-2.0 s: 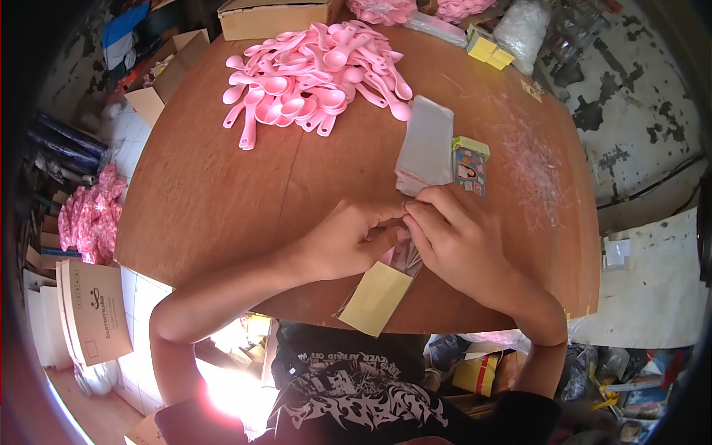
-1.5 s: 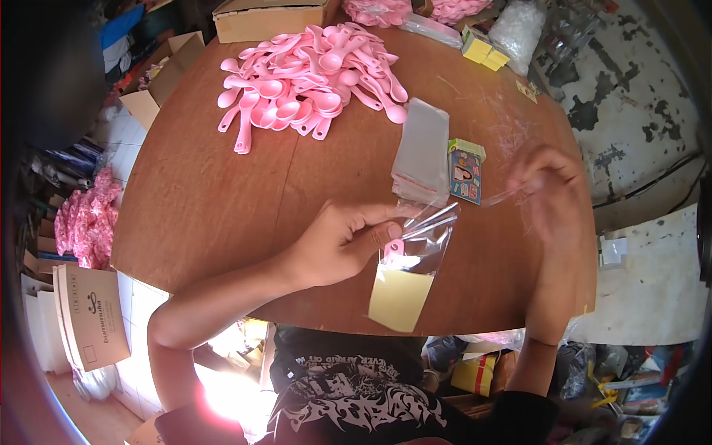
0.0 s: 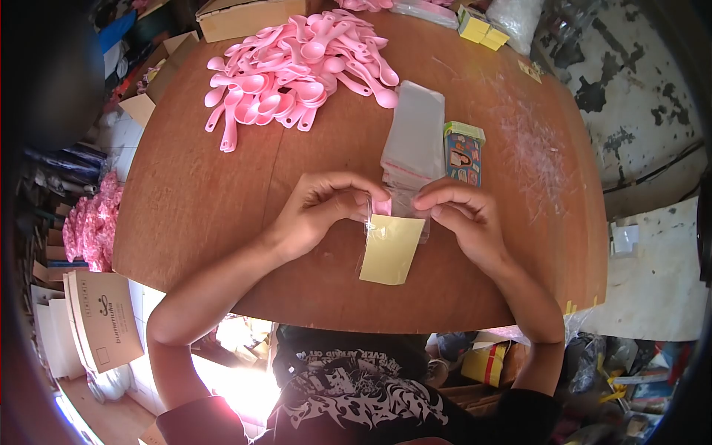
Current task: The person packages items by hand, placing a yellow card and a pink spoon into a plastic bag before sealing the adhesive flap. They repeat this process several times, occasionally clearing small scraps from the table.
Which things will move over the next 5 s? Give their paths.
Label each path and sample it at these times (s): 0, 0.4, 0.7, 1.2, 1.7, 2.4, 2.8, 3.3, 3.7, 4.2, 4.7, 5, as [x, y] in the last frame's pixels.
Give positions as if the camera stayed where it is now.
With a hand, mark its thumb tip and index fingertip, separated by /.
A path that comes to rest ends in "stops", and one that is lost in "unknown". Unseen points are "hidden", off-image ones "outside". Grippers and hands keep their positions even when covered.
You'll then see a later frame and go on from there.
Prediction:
clear bag packed with yellow card and pink spoon: [392, 240] [394, 238] [391, 231] [393, 226] [393, 231] [392, 232] [393, 235] [392, 240] stops
pile of thin plastic strip scraps: [536, 156] [536, 156] [541, 140] [537, 142] [537, 151] [523, 164] [535, 165] [549, 165] [546, 163] [547, 160] [549, 156] [541, 166]
left hand: [369, 198]/[384, 191] [378, 224]/[380, 191] [377, 215]/[380, 189] [375, 214]/[380, 188] [379, 214]/[384, 190] [374, 222]/[382, 194] [378, 221]/[384, 196] stops
right hand: [432, 204]/[421, 200] [471, 164]/[469, 140] [489, 105]/[490, 83] [459, 83]/[468, 65] [493, 115]/[503, 96] [497, 74]/[500, 65] [516, 90]/[505, 85] [526, 160]/[528, 140] [533, 159]/[536, 165] [553, 160]/[547, 154] [532, 164]/[527, 161] [527, 170]/[524, 167]

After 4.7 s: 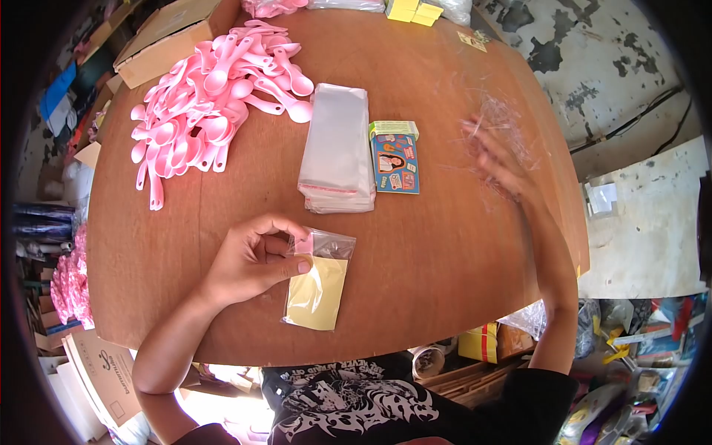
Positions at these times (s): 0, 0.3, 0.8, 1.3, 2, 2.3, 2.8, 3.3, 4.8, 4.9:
pile of thin plastic strip scraps: [498, 136] [493, 146] [494, 127] [486, 121] [488, 127] [491, 126] [490, 131] [494, 135] stops
right hand: [479, 149]/[474, 145] [477, 154]/[472, 151] [483, 115]/[511, 103] [488, 105]/[494, 117] [490, 110]/[493, 113] [508, 109]/[504, 100] [484, 107]/[486, 97] [503, 87]/[507, 87] [544, 111]/[542, 105] [549, 113]/[549, 109]

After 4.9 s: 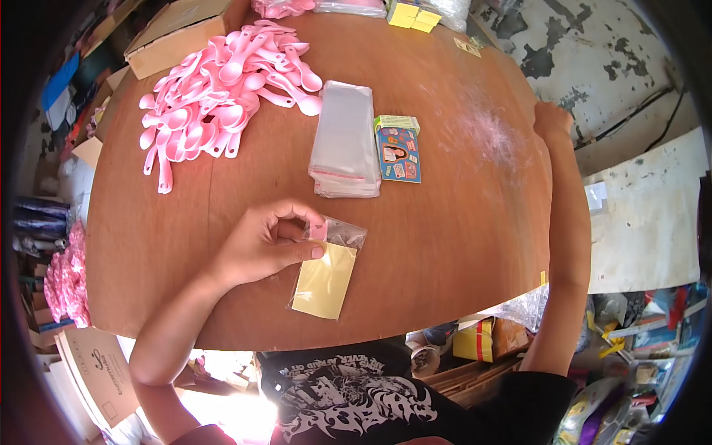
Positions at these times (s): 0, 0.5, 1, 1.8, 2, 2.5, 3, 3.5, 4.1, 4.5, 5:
clear bag packed with yellow card and pink spoon: [327, 268] [330, 255] [328, 251] [327, 270] [328, 269] [326, 260] hidden hidden hidden hidden hidden
clear self-seal plastic bag: [345, 133] [345, 133] [345, 133] [345, 133] [345, 133] [345, 133] [345, 133] [341, 131] [329, 193] [325, 178] [324, 193]
yellow card with blue printed face: [398, 155] [398, 155] [398, 155] [398, 155] [398, 155] [398, 155] [398, 155] [398, 155] [398, 155] [396, 154] [414, 152]
left hand: [317, 250]/[319, 223] [316, 244]/[319, 218] [315, 242]/[317, 217] [319, 250]/[321, 225] [318, 252]/[320, 225] [314, 244]/[318, 205] [259, 409]/[276, 391] [286, 405]/[304, 377] [302, 188]/[308, 176] [302, 191]/[306, 178] [306, 197]/[311, 193]
right hand: [540, 113]/[540, 110] [477, 70]/[477, 75] [414, 62]/[418, 55] [547, 95]/[538, 89] [547, 95]/[536, 86] [343, 239]/[334, 218] [373, 195]/[367, 179] [350, 202]/[344, 165] [360, 222]/[344, 199] [408, 177]/[406, 161] [459, 139]/[450, 133]

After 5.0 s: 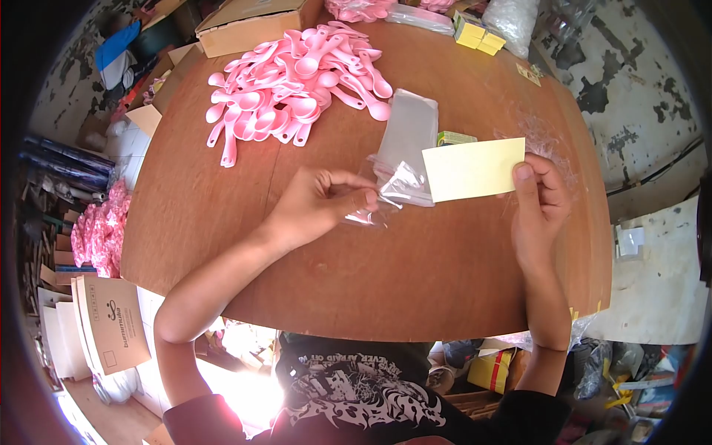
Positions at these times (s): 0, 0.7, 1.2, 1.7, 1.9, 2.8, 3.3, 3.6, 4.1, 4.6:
clear self-seal plastic bag: [384, 195] [382, 240] [394, 224] [400, 214] [418, 218] [364, 236] [367, 238] [366, 239] [358, 228] [357, 219]
yellow card with blue printed face: [474, 169] [417, 211] [415, 210] [394, 228] [384, 231] [342, 246] [345, 252] [343, 252] [344, 240] [346, 238]
pink plastic spoon: [369, 99] [369, 99] [369, 99] [369, 99] [369, 99] hidden hidden [362, 106] [441, 88] [455, 121]
left hand: [371, 193]/[375, 191] [408, 220]/[407, 214] [416, 212]/[415, 196] [438, 202]/[438, 184] [445, 219]/[450, 194] [366, 244]/[378, 217] [375, 251]/[387, 223] [373, 249]/[384, 221] [372, 230]/[379, 205] [375, 231]/[378, 206]
right hand: [517, 162]/[509, 155] [456, 195]/[454, 187] [458, 200]/[451, 192] [443, 223]/[429, 206] [429, 242]/[415, 228] [346, 78]/[351, 76] [342, 86]/[346, 78] [336, 87]/[345, 81] [447, 56]/[448, 56] [493, 98]/[489, 76]

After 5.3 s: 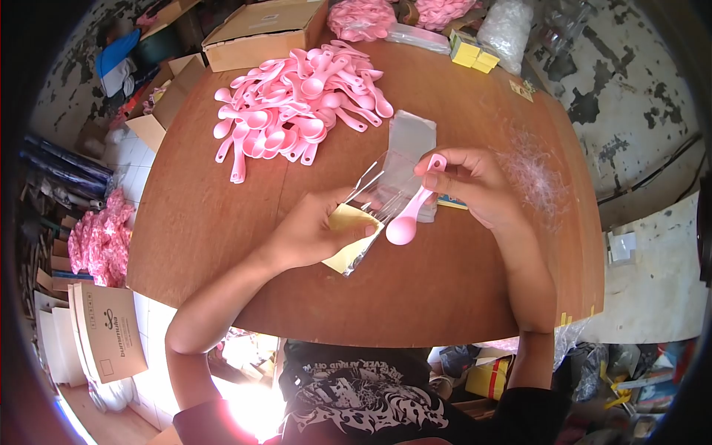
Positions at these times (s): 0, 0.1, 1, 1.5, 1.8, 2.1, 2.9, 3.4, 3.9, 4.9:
clear self-seal plastic bag: [362, 222] [359, 219] [357, 234] [382, 233] [431, 175] [395, 262] [381, 296] [399, 274] [397, 254] [393, 267]
yellow card with blue printed face: [350, 238] [347, 236] [352, 248] [370, 248] [439, 174] [383, 285] [370, 315] [387, 306] [387, 285] [390, 279]
pink plastic spoon: [417, 201] [423, 205] [409, 184] [371, 219] [418, 168] [358, 256] [369, 283] [378, 272] [384, 256] [381, 250]
left hand: [374, 229]/[375, 208] [372, 228]/[374, 207] [378, 246]/[383, 209] [386, 253]/[383, 190] [370, 222]/[364, 174] [373, 235]/[381, 195] [385, 260]/[400, 228] [386, 253]/[397, 218] [385, 235]/[390, 208] [370, 233]/[385, 227]
right hand: [424, 177]/[416, 169] [433, 171]/[424, 164] [450, 147]/[441, 139] [429, 174]/[423, 166] [485, 144]/[482, 123] [454, 200]/[431, 183] [411, 233]/[409, 230] [564, 160]/[555, 160] [431, 235]/[421, 219] [435, 236]/[421, 233]

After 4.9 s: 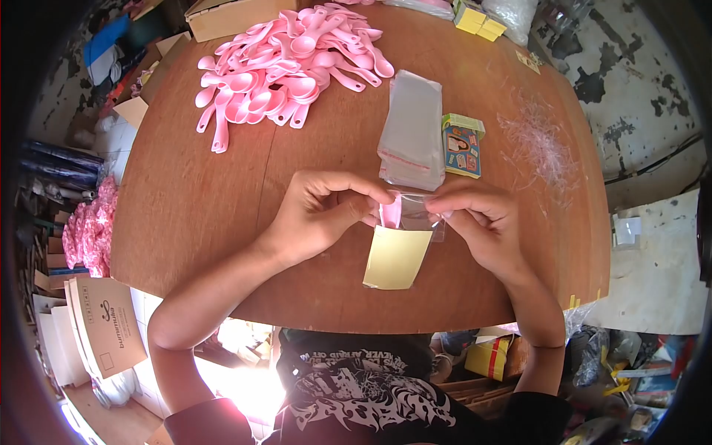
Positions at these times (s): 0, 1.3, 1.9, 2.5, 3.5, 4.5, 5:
clear self-seal plastic bag: [413, 126] [413, 126] [420, 131] [389, 153] [393, 218] [433, 212] [429, 213]
yellow card with blue printed face: [462, 149] hidden hidden [467, 153] [448, 161] [422, 230] [412, 226]
left hand: [372, 202]/[389, 195] [362, 311]/[380, 291] [410, 174]/[427, 120] [395, 143]/[400, 125] [406, 205]/[407, 198] [480, 195]/[477, 176] [481, 422]/[534, 444]
right hand: [448, 206]/[433, 203] [438, 126]/[438, 126] [459, 147]/[460, 144] [479, 171]/[479, 159] [510, 161]/[506, 154] [468, 216]/[459, 200] [466, 206]/[451, 197]

